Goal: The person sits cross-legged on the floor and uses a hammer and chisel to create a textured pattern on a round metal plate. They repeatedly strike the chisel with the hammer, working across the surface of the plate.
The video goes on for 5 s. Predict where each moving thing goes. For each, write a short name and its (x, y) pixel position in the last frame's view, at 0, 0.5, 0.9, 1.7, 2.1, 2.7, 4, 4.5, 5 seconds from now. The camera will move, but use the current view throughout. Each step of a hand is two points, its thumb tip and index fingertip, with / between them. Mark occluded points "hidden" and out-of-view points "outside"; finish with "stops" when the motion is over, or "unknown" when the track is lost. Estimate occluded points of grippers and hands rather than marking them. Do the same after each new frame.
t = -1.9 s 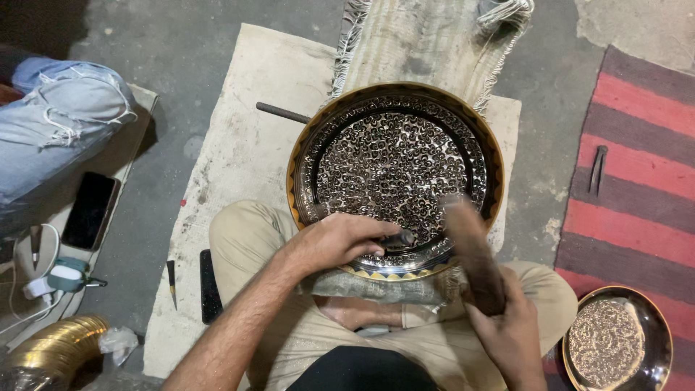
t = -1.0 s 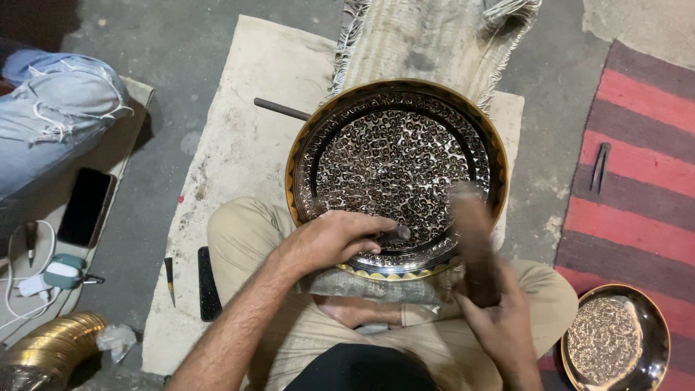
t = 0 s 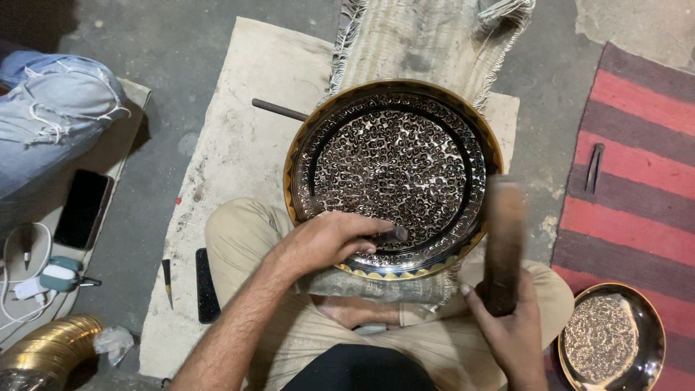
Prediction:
wooden mallet stick: (503, 247) (497, 256) (449, 264) (536, 199) (541, 206) (441, 229) (440, 232) (424, 228) (430, 236)
small metal chisel: (392, 235) (394, 237) (393, 237) (389, 227) (392, 227) (388, 229) (386, 226) (382, 229) (378, 229)
left hand: (378, 252)/(395, 226) (378, 251)/(396, 228) (374, 251)/(392, 231) (385, 252)/(391, 216) (386, 250)/(392, 217) (384, 248)/(389, 219) (379, 249)/(386, 217) stops
right hand: (465, 291)/(490, 269) (460, 294)/(482, 273) (461, 311)/(478, 273) (483, 248)/(509, 227) (463, 260)/(489, 243) (471, 273)/(482, 236) (458, 287)/(469, 243) (452, 276)/(466, 232) (466, 284)/(469, 239)

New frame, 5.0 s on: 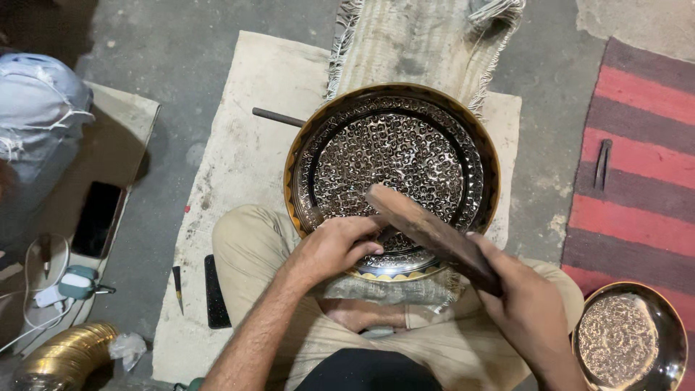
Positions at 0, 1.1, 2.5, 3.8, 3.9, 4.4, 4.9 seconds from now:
wooden mallet stick: (435, 238) (438, 249) (500, 207) (482, 236) (457, 247) (433, 225) (413, 214)
small metal chisel: (382, 231) (386, 237) (396, 229) (397, 233) (393, 235) (371, 226) (371, 228)
left hand: (381, 250)/(387, 221) (380, 252)/(388, 227) (388, 251)/(395, 218) (387, 253)/(396, 222) (386, 251)/(393, 223) (374, 242)/(366, 212) (374, 241)/(367, 212)
right hand: (473, 285)/(475, 240) (478, 299)/(486, 253) (472, 261)/(493, 226) (478, 293)/(490, 254) (492, 293)/(503, 260) (468, 283)/(474, 221) (459, 258)/(450, 199)

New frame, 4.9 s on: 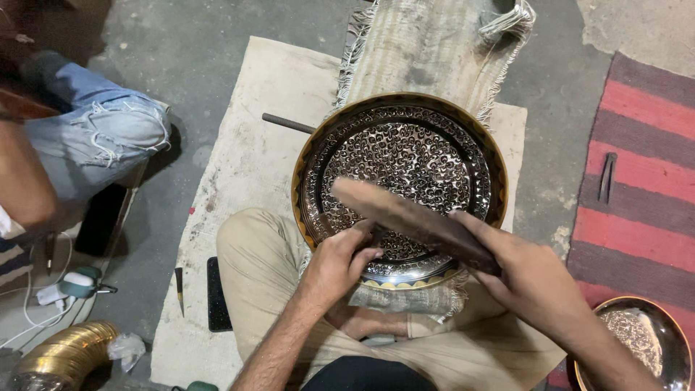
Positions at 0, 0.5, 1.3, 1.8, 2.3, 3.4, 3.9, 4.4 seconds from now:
wooden mallet stick: (417, 223) (421, 183) (440, 175) (470, 177) (465, 183) (437, 237) (446, 168) (400, 176)
right hand: (462, 268)/(454, 209) (451, 251)/(465, 190) (467, 242)/(481, 185) (469, 250)/(488, 191) (464, 257)/(485, 195) (485, 295)/(483, 232) (447, 253)/(466, 187) (449, 241)/(443, 167)

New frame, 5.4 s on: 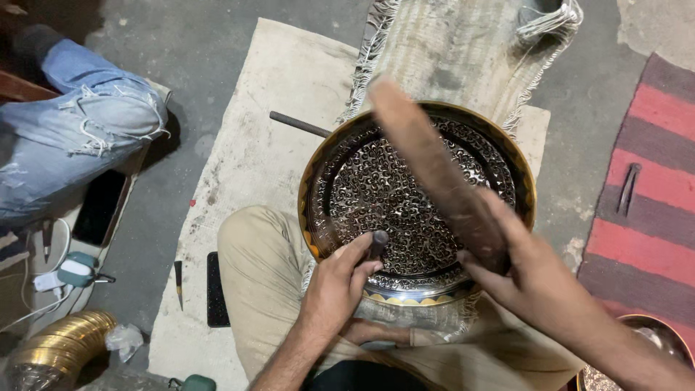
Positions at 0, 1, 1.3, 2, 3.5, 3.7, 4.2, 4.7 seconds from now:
wooden mallet stick: (439, 174) (447, 185) (426, 246) (448, 246) (527, 277) (500, 281) (519, 245) (507, 252)
small metal chisel: (377, 244) (378, 248) (376, 258) (379, 253) (389, 246) (412, 257) (416, 250) (418, 252)
left hand: (376, 262)/(367, 234) (376, 266)/(369, 238) (376, 272)/(371, 243) (376, 270)/(369, 245) (390, 277)/(389, 242) (408, 285)/(412, 245) (408, 277)/(413, 240) (408, 278)/(414, 242)
right hand: (464, 257)/(474, 174) (481, 265)/(490, 184) (525, 293)/(483, 230) (530, 302)/(518, 248) (502, 345)/(514, 309) (490, 344)/(505, 312) (508, 302)/(539, 259) (507, 312)/(525, 260)

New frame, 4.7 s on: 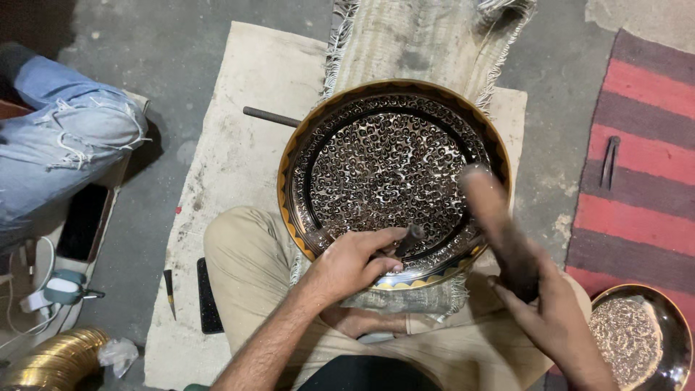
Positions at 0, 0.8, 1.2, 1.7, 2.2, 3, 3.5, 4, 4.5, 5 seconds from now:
wooden mallet stick: (498, 232) (476, 261) (477, 269) (475, 265) (474, 271) (461, 263) (520, 256) (497, 272) (468, 279) (463, 285)
small metal chisel: (409, 239) (408, 246) (408, 248) (411, 247) (408, 250) (400, 246) (404, 247) (406, 251) (406, 253) (404, 256)
left hand: (401, 266)/(405, 230) (399, 266)/(408, 232) (395, 274)/(406, 240) (397, 270)/(411, 238) (398, 269)/(412, 237) (390, 268)/(401, 235) (389, 267)/(401, 236) (391, 270)/(405, 240) stops
right hand: (504, 292)/(516, 239) (511, 303)/(526, 251) (496, 316)/(516, 276) (492, 308)/(509, 267) (500, 316)/(518, 269) (487, 306)/(505, 261) (481, 303)/(506, 261) (487, 317)/(508, 277) (474, 315)/(496, 284) (477, 322)/(501, 289)

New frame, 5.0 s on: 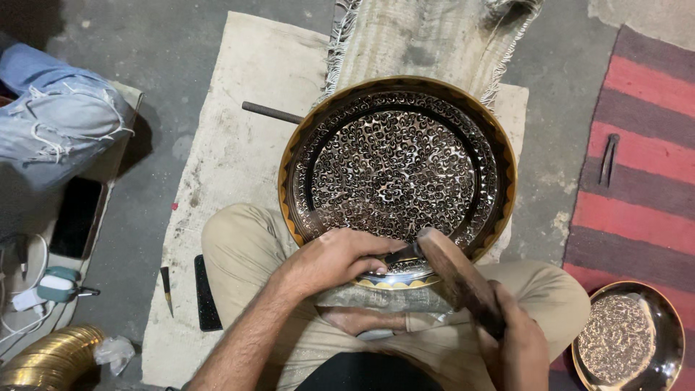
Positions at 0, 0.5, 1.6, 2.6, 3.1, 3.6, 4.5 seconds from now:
wooden mallet stick: (462, 282) (483, 285) (472, 279) (481, 221) (506, 238) (537, 223) (524, 231)
small metal chisel: (404, 254) (407, 253) (400, 250) (339, 211) (399, 238) (402, 232) (407, 239)
left hand: (387, 271)/(405, 243) (387, 270)/(408, 245) (382, 267)/(398, 241) (340, 239)/(342, 199) (390, 265)/(399, 230) (393, 262)/(399, 227) (398, 264)/(405, 230)
right hand: (475, 319)/(499, 286) (481, 316)/(510, 282) (464, 324)/(486, 288) (453, 270)/(479, 241) (474, 289)/(499, 252) (485, 281)/(511, 244) (499, 287)/(524, 244)

